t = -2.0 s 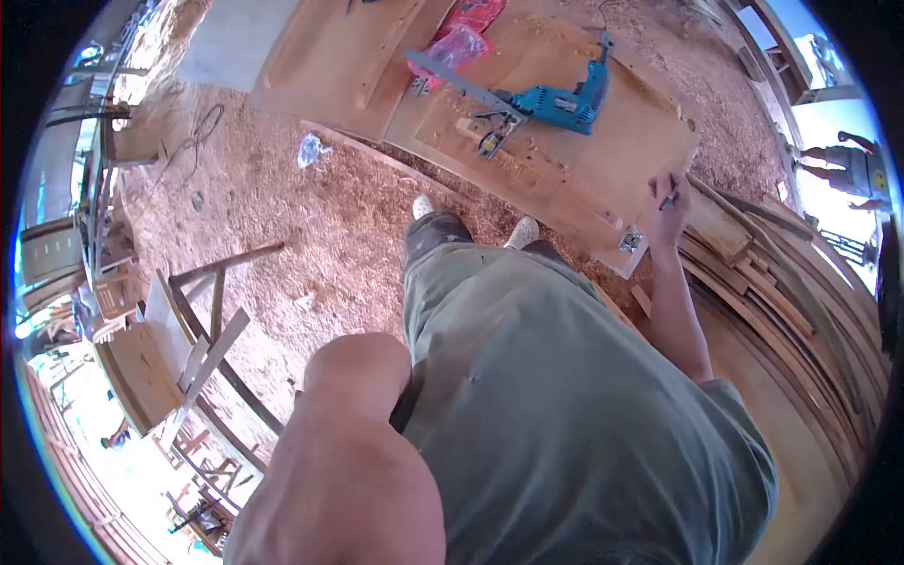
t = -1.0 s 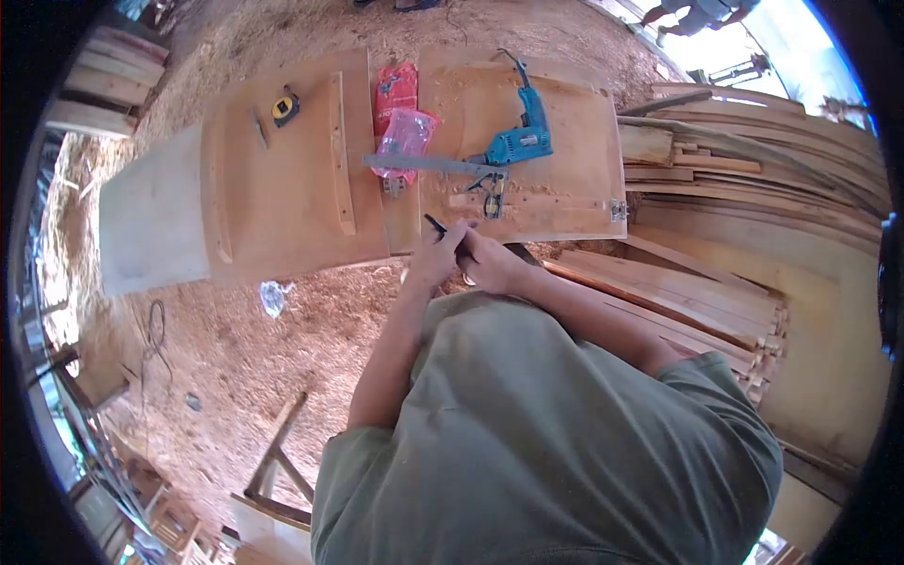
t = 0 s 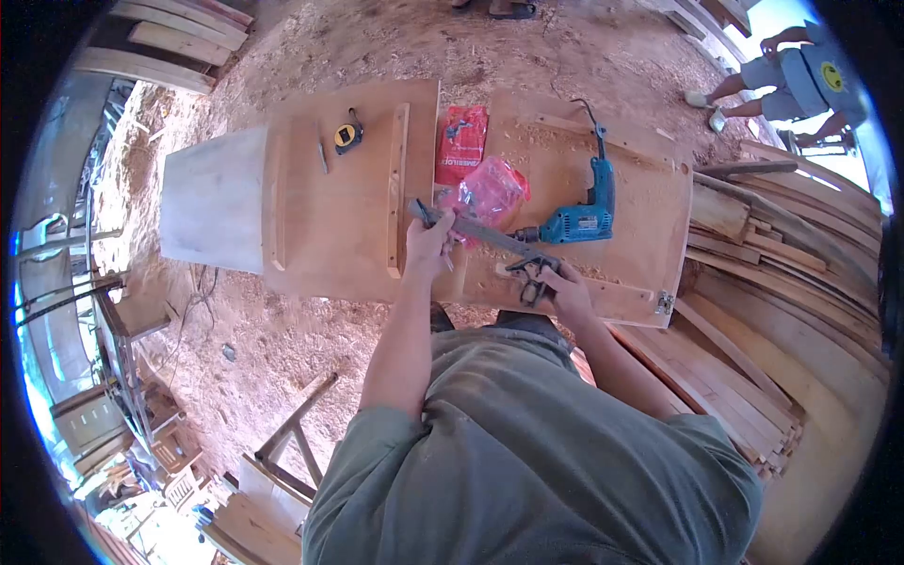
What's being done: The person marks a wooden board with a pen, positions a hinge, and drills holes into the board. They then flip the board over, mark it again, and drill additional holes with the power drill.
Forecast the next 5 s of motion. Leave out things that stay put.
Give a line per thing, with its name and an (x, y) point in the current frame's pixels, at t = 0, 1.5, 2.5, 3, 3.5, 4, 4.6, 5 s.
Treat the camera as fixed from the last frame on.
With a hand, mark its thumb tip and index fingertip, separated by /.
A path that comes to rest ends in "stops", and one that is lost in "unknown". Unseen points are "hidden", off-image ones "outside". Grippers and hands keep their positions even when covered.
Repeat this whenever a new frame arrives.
black pen: (424, 212) (220, 233) (224, 247) (265, 244) (263, 250) (319, 230) (246, 261) (242, 261)
metal combination square: (501, 243) (242, 233) (232, 213) (245, 234) stops
translucent pink plastic bag: (487, 194) (255, 219) (236, 230) (230, 237) stops
red plastic packet: (462, 141) (480, 138) (233, 208) stops
silver cabinet hinge: (446, 230) (446, 230) (446, 230) (454, 212) (455, 223) (383, 249) (277, 238) (252, 205)
left hand: (449, 213)/(442, 218) (233, 235)/(234, 230) (232, 245)/(236, 246) (271, 235)/(269, 244) (273, 248)/(274, 257) (326, 239)/(333, 241) (253, 250)/(259, 251) (252, 253)/(256, 258)
right hand: (542, 268)/(537, 262) (465, 156)/(492, 156) (261, 248)/(266, 237) (450, 227)/(470, 204) (454, 216)/(456, 195) (373, 239)/(374, 223) (263, 237)/(265, 228) (254, 201)/(260, 194)

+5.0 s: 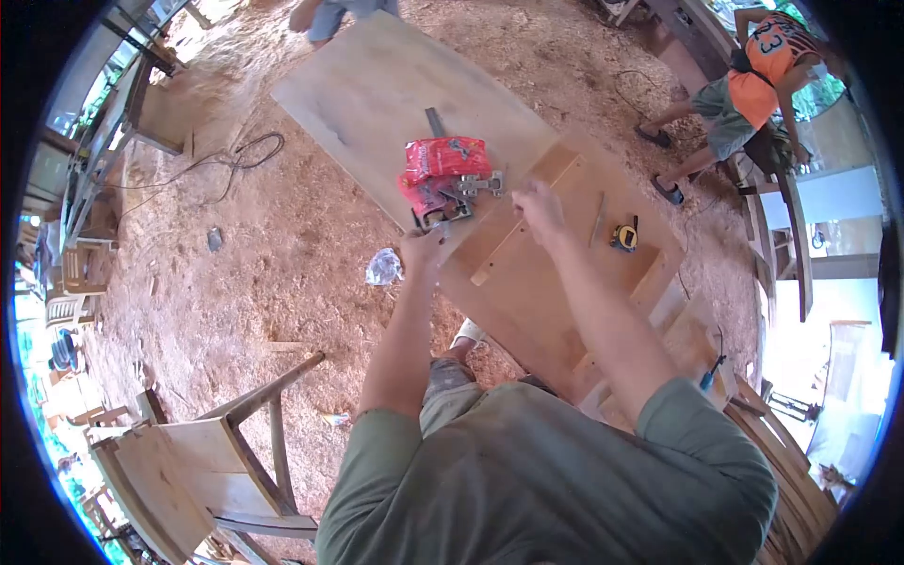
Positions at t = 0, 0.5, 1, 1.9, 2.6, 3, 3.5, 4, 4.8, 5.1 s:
black pen: (417, 220) (420, 167) (459, 190) (508, 237) (573, 234) (630, 224) (477, 176) (567, 196) (480, 203) (440, 246)
yellow and black tape measure: (624, 237) (624, 237) (624, 237) (624, 237) (624, 237) (624, 236) (495, 181) (483, 196) stops
left hand: (440, 226)/(439, 233) (446, 180)/(446, 184) (474, 202)/(455, 193) (524, 245)/(499, 238) (585, 235)/(570, 231) (626, 251)/(618, 236) (505, 193)/(475, 193) (571, 209)/(558, 214) (494, 207)/(477, 201) (449, 246)/(434, 244)
right hand: (516, 195)/(519, 192) (590, 385)/(597, 378) (567, 380)/(607, 371) (578, 382)/(612, 373) (582, 446)/(582, 438) (557, 458)/(554, 457) (566, 431)/(564, 428) (574, 419)/(572, 417) (590, 414)/(584, 418) (610, 395)/(611, 391)

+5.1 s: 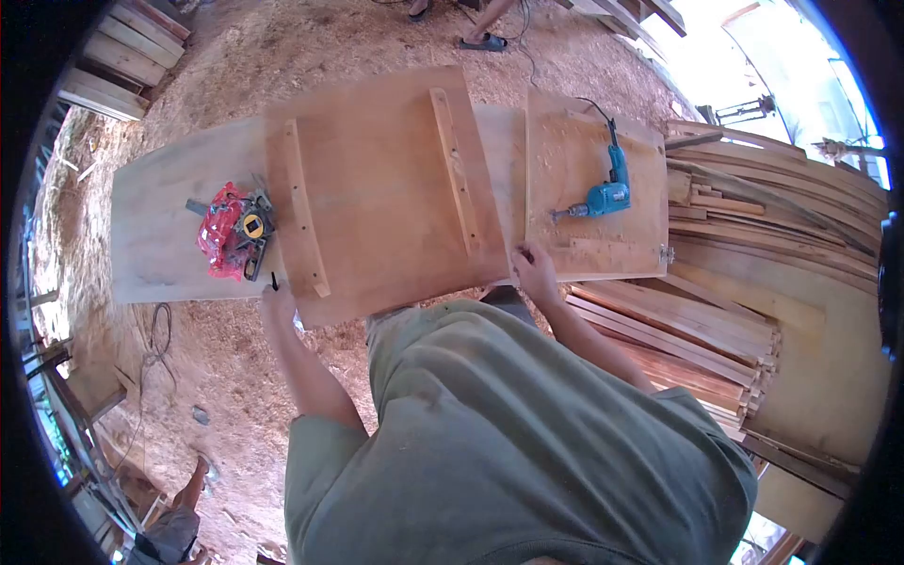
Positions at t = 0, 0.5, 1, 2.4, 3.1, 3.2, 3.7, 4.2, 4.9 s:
black pen: (274, 281) (279, 303) (324, 333) (494, 381) (565, 324) (560, 326) (591, 343) (644, 311) (596, 302)
wooden board with two battens: (384, 195) (387, 199) (425, 209) (495, 240) (534, 213) (531, 209) (548, 204) (545, 215) (545, 207)
teal power drill: (609, 195) (609, 195) (609, 195) (609, 195) (609, 195) (609, 195) (609, 195) (608, 197) (637, 199)
left hand: (276, 277)/(272, 283) (286, 293)/(288, 300) (334, 323)/(332, 336) (503, 360)/(498, 362) (572, 298)/(553, 308) (568, 302)/(552, 309) (591, 332)/(583, 330) (645, 302)/(648, 297) (596, 292)/(580, 289)
right hand: (514, 254)/(516, 248) (508, 237)/(506, 252) (564, 221)/(553, 226) (641, 207)/(638, 190) (654, 194)/(648, 187) (655, 191)/(649, 183) (630, 164)/(618, 153) (620, 180)/(599, 171) (647, 180)/(637, 178)

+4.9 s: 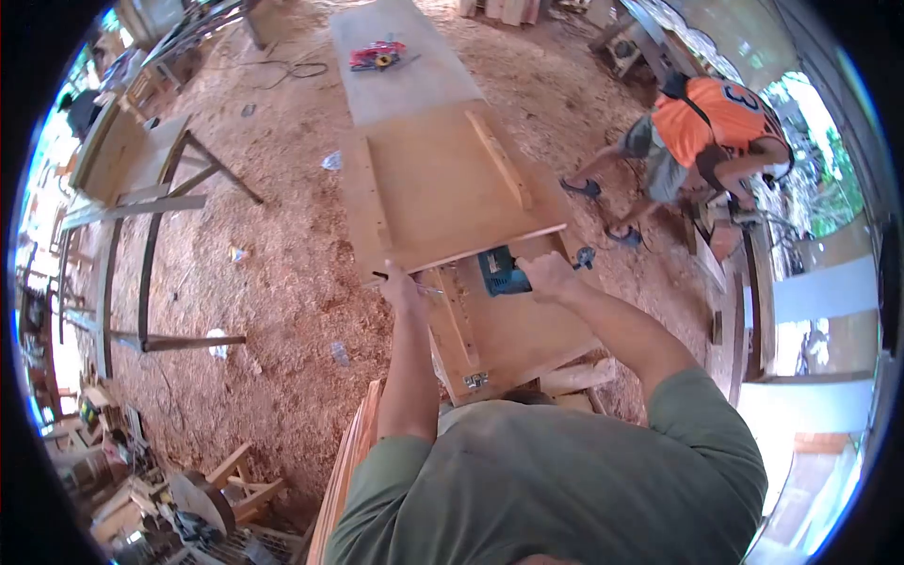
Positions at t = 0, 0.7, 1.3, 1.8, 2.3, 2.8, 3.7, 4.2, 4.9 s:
black pen: (381, 275) (465, 306) (511, 291) (509, 329) (517, 349) (465, 364) (516, 350) (525, 368) (537, 391)
wooden board with two battens: (445, 184) (478, 205) (484, 221) (482, 238) (490, 257) (497, 263) (488, 246) stops
teal power drill: (506, 273) (651, 328) (661, 308) (684, 303) (691, 278) (681, 298) (658, 291) (648, 264) (545, 284)
left hand: (388, 257)/(390, 254) (475, 290)/(478, 289) (522, 274)/(523, 275) (522, 310)/(515, 308) (530, 337)/(534, 343) (474, 347)/(485, 359) (514, 351)/(526, 360) (520, 368)/(535, 380) (524, 371)/(531, 381)
right hand: (538, 287)/(531, 272) (641, 373)/(651, 354) (664, 332)/(663, 328) (686, 322)/(689, 324) (709, 312)/(705, 301) (705, 320)/(701, 313) (687, 305)/(677, 290) (676, 276)/(666, 264) (574, 300)/(568, 287)

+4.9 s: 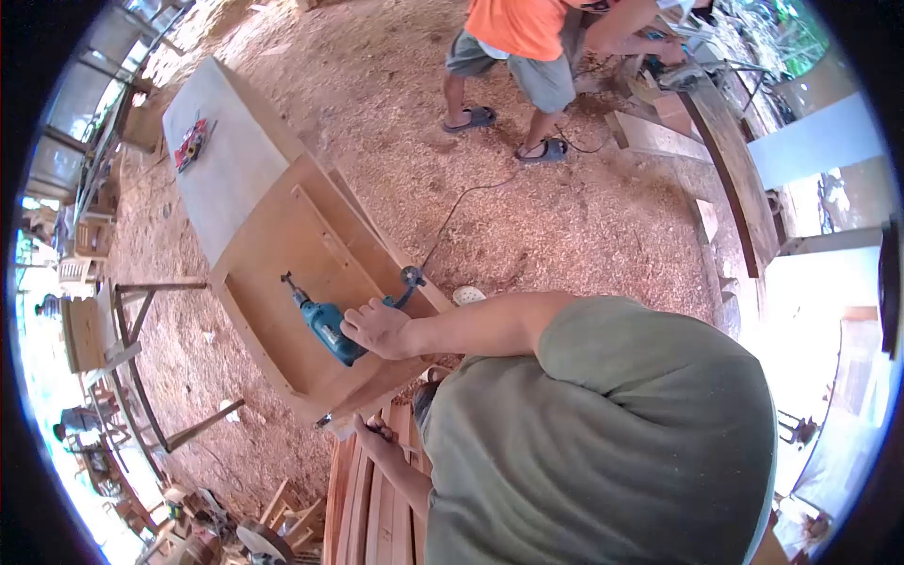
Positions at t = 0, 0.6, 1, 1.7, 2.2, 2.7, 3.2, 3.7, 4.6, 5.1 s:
black pen: (376, 429) (320, 448) (309, 413) (311, 408) (318, 393) (300, 391) (284, 401) hidden hidden (223, 365)
wooden board with fitted hinge: (374, 384) (367, 397) (383, 387) (377, 386) (385, 372) (398, 364) (378, 373) (376, 368) (349, 393) (349, 393)
teal power drill: (333, 331) (338, 311) stops
left hand: (352, 416)/(368, 420) (317, 439)/(330, 436) (310, 406)/(318, 402) (316, 404)/(323, 406) (322, 392)/(326, 393) (299, 393)/(305, 392) (292, 403)/(292, 398) (278, 426)/(279, 428) (236, 390)/(239, 393) (226, 366)/(228, 367)
right hand: (366, 337)/(353, 327) (419, 363)/(415, 351) (428, 345)/(431, 341) (392, 363)/(393, 364) (385, 371)/(389, 368) (425, 355)/(430, 345) (386, 379)/(398, 367) (393, 388)/(399, 366) (279, 374)/(294, 355) (276, 354)/(297, 345)

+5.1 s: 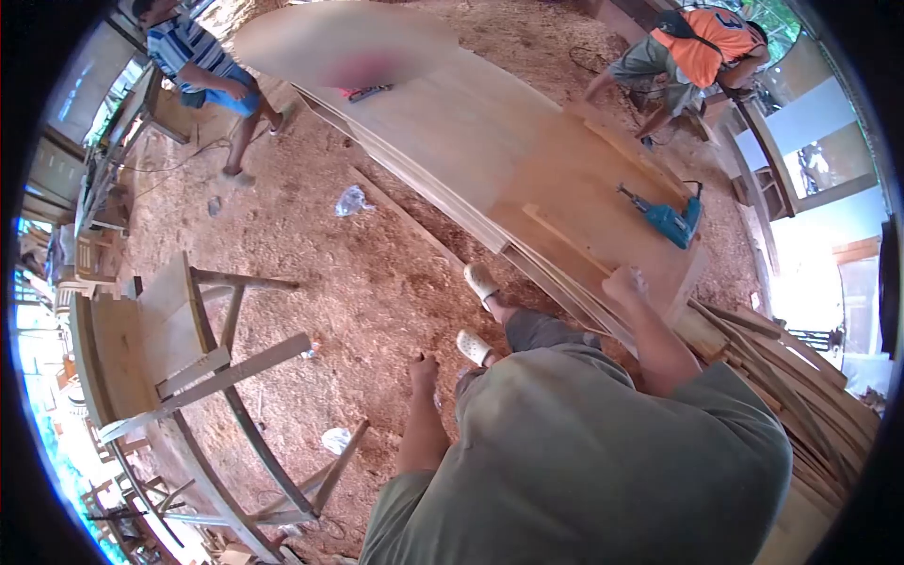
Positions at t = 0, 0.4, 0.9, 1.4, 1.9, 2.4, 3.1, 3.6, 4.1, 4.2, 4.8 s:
black pen: (421, 357) (376, 277) (365, 146) (377, 104) (389, 67) (374, 50) (574, 178) (569, 161) (598, 162) (583, 172) hidden
silver cabinet hinge: hidden hidden hidden hidden (404, 75) (467, 111) (580, 197) (589, 209) stops
left hand: (430, 355)/(430, 357) (387, 277)/(387, 283) (370, 142)/(367, 149) (375, 78)/(370, 83) (399, 72)/(382, 74) (379, 61)/(378, 57) (583, 192)/(569, 191) (562, 173)/(561, 178) (613, 172)/(596, 176) (602, 176)/(584, 185) (608, 265)/(609, 284)
right hand: (610, 281)/(625, 269) (600, 281)/(604, 276) (588, 291)/(601, 285) (470, 292)/(479, 302) (421, 282)/(423, 293) (419, 321)/(418, 329) (448, 424)/(444, 425) (478, 432)/(477, 432) (613, 449)/(607, 450) (650, 418)/(645, 420) (712, 336)/(709, 337)

